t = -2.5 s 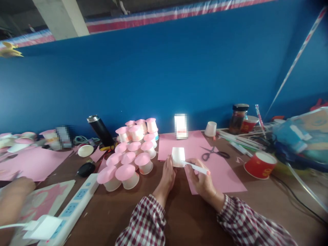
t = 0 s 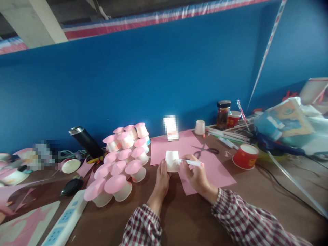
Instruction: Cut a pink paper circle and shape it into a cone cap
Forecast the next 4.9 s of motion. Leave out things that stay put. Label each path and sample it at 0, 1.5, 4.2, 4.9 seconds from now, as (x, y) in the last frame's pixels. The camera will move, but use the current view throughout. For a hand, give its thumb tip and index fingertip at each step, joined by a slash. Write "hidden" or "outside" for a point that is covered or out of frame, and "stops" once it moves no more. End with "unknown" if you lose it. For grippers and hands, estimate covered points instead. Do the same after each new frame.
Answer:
left hand: (167, 163)/(166, 158) (165, 161)/(172, 162) (164, 160)/(172, 160) (167, 160)/(172, 158)

